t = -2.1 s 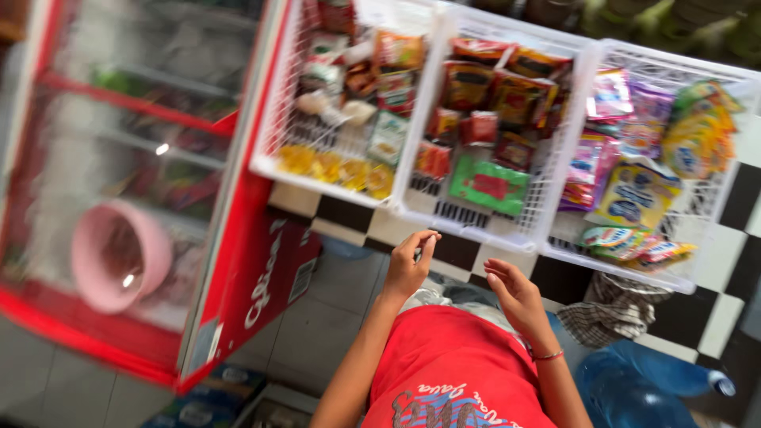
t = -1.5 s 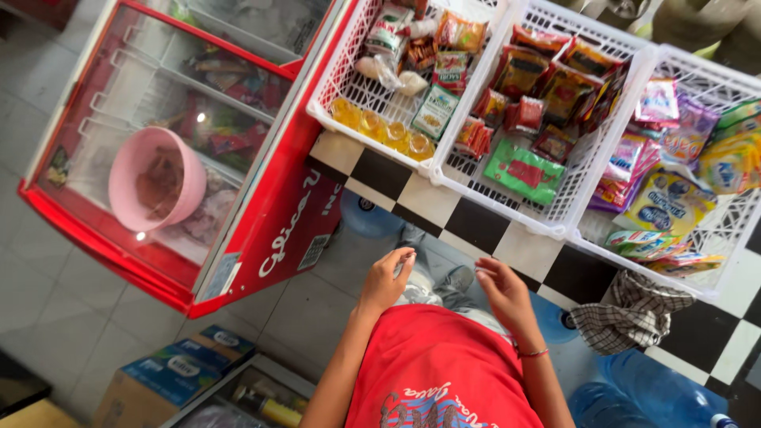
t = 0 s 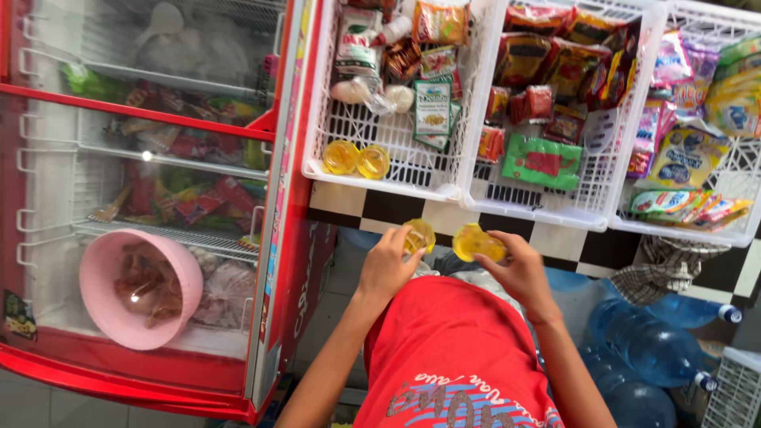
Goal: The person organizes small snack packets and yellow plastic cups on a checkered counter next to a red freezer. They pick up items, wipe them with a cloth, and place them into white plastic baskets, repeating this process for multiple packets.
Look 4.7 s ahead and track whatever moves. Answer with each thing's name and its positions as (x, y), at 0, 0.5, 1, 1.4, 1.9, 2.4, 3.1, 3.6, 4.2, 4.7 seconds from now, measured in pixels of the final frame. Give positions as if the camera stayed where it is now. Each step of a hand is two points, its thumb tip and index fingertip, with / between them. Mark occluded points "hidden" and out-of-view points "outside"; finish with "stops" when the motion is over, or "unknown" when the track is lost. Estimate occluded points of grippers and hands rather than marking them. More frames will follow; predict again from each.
yellow plastic cup: (340, 157) (340, 157) (346, 155) (352, 153) (371, 216) (376, 205) stops
yellow plastic cup: (372, 162) (372, 162) (369, 158) (408, 135) (396, 218) (408, 206) stops
yellow plastic cup: (416, 237) (434, 213) stops
yellow plastic cup: (476, 244) (458, 219) stops
green and white sachets: (433, 112) (433, 112) (433, 112) (433, 112) (433, 112) (433, 112) (440, 101) (448, 175) (541, 270) (545, 266)
left hand: (424, 250)/(412, 227) (441, 227)/(428, 204) (347, 153)/(340, 147) (348, 182)/(325, 161) (372, 226)/(357, 214) (388, 226)/(367, 203) (396, 234)/(372, 211) (421, 203)/(434, 196) (579, 275)/(561, 273) (568, 304)/(543, 292)
right hand: (478, 257)/(490, 232) (457, 241)/(471, 219) (367, 169)/(369, 142) (413, 155)/(421, 136) (397, 235)/(402, 213) (426, 209)/(427, 192) (431, 131)/(429, 105) (465, 204)/(462, 172) (567, 289)/(557, 270) (564, 285)/(557, 277)

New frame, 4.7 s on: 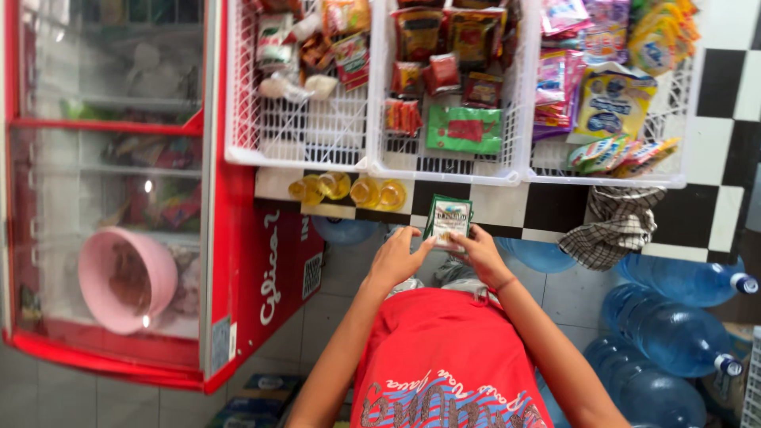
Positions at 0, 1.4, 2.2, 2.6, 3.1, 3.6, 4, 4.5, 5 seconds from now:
green and white sachets: (449, 222) (413, 198) stops
clear bags of white garlic: (297, 88) (304, 90) (367, 158) (444, 213) (456, 195) stops
red and green Saori sauce sachets: (351, 61) (351, 61) (351, 61) (351, 61) (351, 61) (351, 61) (351, 61) (354, 48) (330, 65)
left hand: (430, 241)/(417, 235) (269, 86)/(257, 60) (332, 143)/(328, 133) (431, 213)/(427, 208) (459, 213)/(446, 199) (347, 193)/(345, 186) (324, 111)/(319, 99) (318, 92)/(310, 72) (291, 80)/(275, 63)
right hand: (455, 234)/(453, 229) (299, 93)/(292, 59) (372, 152)/(373, 144) (434, 223)/(447, 205) (463, 214)/(478, 195) (405, 237)/(404, 226) (333, 121)/(334, 109) (336, 61)/(353, 27) (322, 64)/(325, 59)

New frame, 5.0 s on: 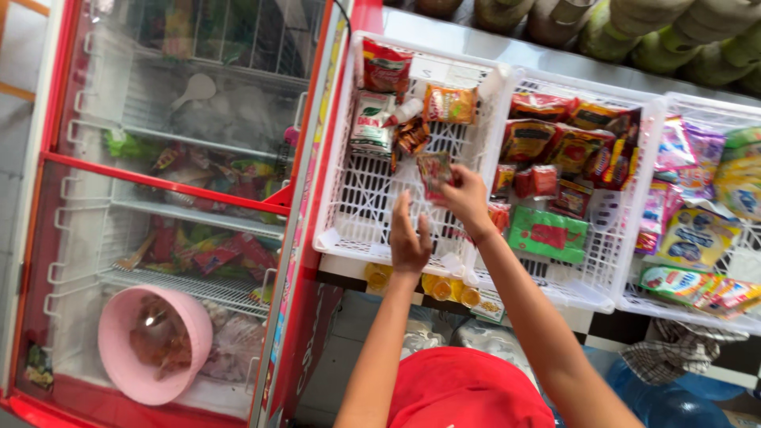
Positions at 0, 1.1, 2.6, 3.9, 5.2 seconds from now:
red and green Saori sauce sachets: (435, 176) (598, 377) (587, 315) stops
brown and orange sachet strip: (410, 137) (410, 137) (410, 137) (454, 238) (604, 313)
left hand: (422, 216)/(406, 196) (617, 398)/(604, 374) (416, 235)/(399, 214) (401, 236)/(400, 224) (609, 332)/(604, 313)
right hand: (436, 183)/(437, 175) (612, 396)/(615, 374) (421, 215)/(428, 194) (441, 258)/(460, 242) (632, 347)/(655, 329)

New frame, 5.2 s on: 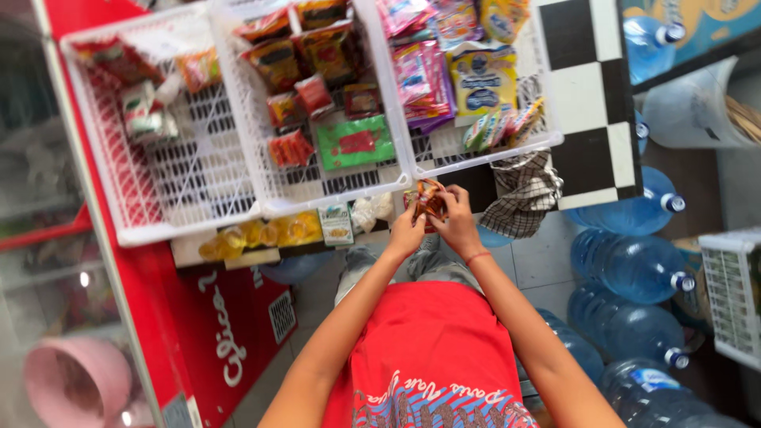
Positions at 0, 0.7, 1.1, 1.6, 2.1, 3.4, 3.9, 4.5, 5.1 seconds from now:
white Daun sachets: (146, 113) (146, 113) (146, 113) (140, 110) (152, 125) (417, 220) (415, 207) (421, 208) (421, 208)
left hand: (424, 215)/(421, 201) (246, 239)/(250, 228) (149, 191)/(128, 180) (137, 183)/(129, 178) (140, 181)/(138, 176) (399, 257)/(395, 228) (414, 245)/(397, 215) (402, 250)/(387, 224) (374, 251)/(373, 243)
right hand: (430, 218)/(438, 194) (348, 257)/(343, 243) (199, 214)/(199, 205) (143, 126)/(171, 124) (148, 135)/(161, 138) (422, 237)/(419, 228) (409, 227)/(416, 223) (412, 238)/(420, 236) (392, 249)/(413, 259)

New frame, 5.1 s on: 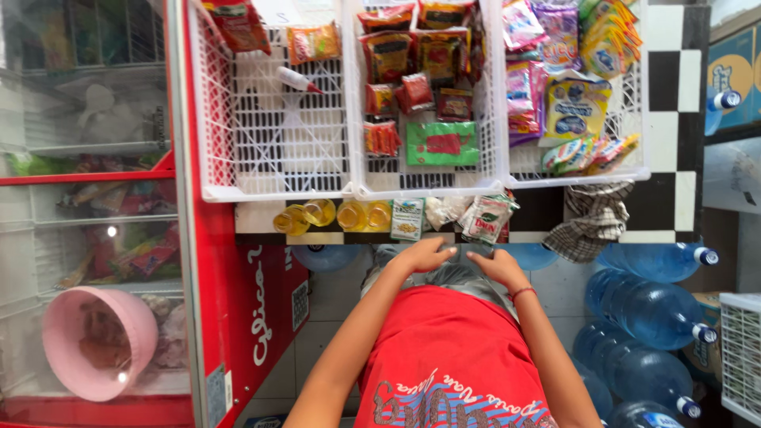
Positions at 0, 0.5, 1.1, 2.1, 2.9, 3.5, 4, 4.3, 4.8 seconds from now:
orange snack packets: (313, 43) (313, 43) (304, 48) (449, 219) (413, 232) (385, 222) stops
small white bottle with red cap: (297, 80) (297, 80) (297, 80) (297, 80) (297, 80) (297, 80) (297, 80) (299, 80) (311, 88)
left hand: (454, 252)/(446, 244) (295, 172)/(296, 166) (267, 144)/(250, 131) (275, 150)/(270, 142) (421, 248)/(409, 248) (367, 224)/(363, 219) (276, 153)/(266, 146) (277, 152)/(266, 143) (277, 149)/(265, 137)
right hand: (468, 253)/(483, 267) (365, 200)/(375, 209) (302, 65)/(290, 39) (446, 214)/(451, 203) (426, 237)/(426, 218) (419, 260)/(416, 258) (302, 150)/(303, 144) (290, 101)/(293, 72) (302, 98)/(312, 98)

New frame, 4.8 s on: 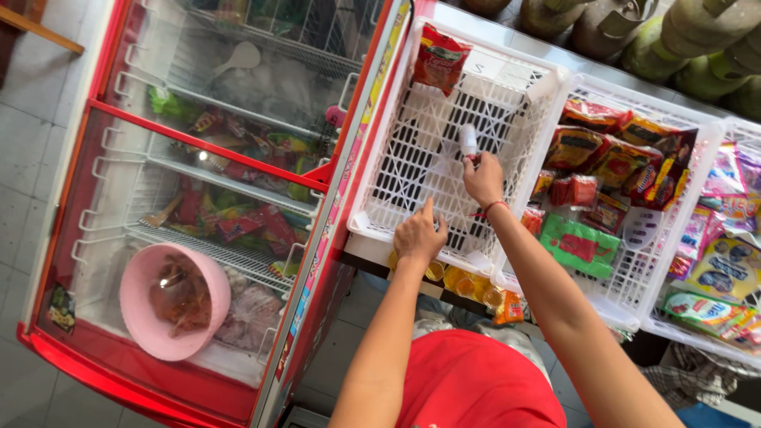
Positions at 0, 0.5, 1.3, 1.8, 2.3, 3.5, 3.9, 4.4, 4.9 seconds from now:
small white bottle with red cap: (468, 143) (440, 233) (369, 264) stops
red Terasi Udang packet: (440, 59) (440, 59) (440, 59) (440, 59) (440, 59) (568, 349) (594, 400) (588, 425) (665, 415)
checked cloth: (687, 380) (687, 380) (687, 380) (687, 380) (687, 380) (687, 380) (687, 380) (631, 375) outside
left hand: (441, 217)/(429, 196) (446, 241)/(440, 216) (373, 275)/(359, 253) (389, 249)/(381, 234) (418, 211)/(409, 207) (455, 226)/(448, 214) (624, 422)/(624, 405) outside/(621, 423) outside
right hand: (466, 159)/(475, 161) (443, 251)/(451, 237) (422, 300)/(423, 283) (438, 263)/(439, 250) (431, 112)/(436, 92) (605, 381)/(632, 377) (710, 414)/(711, 411) (653, 402)/(659, 387) outside

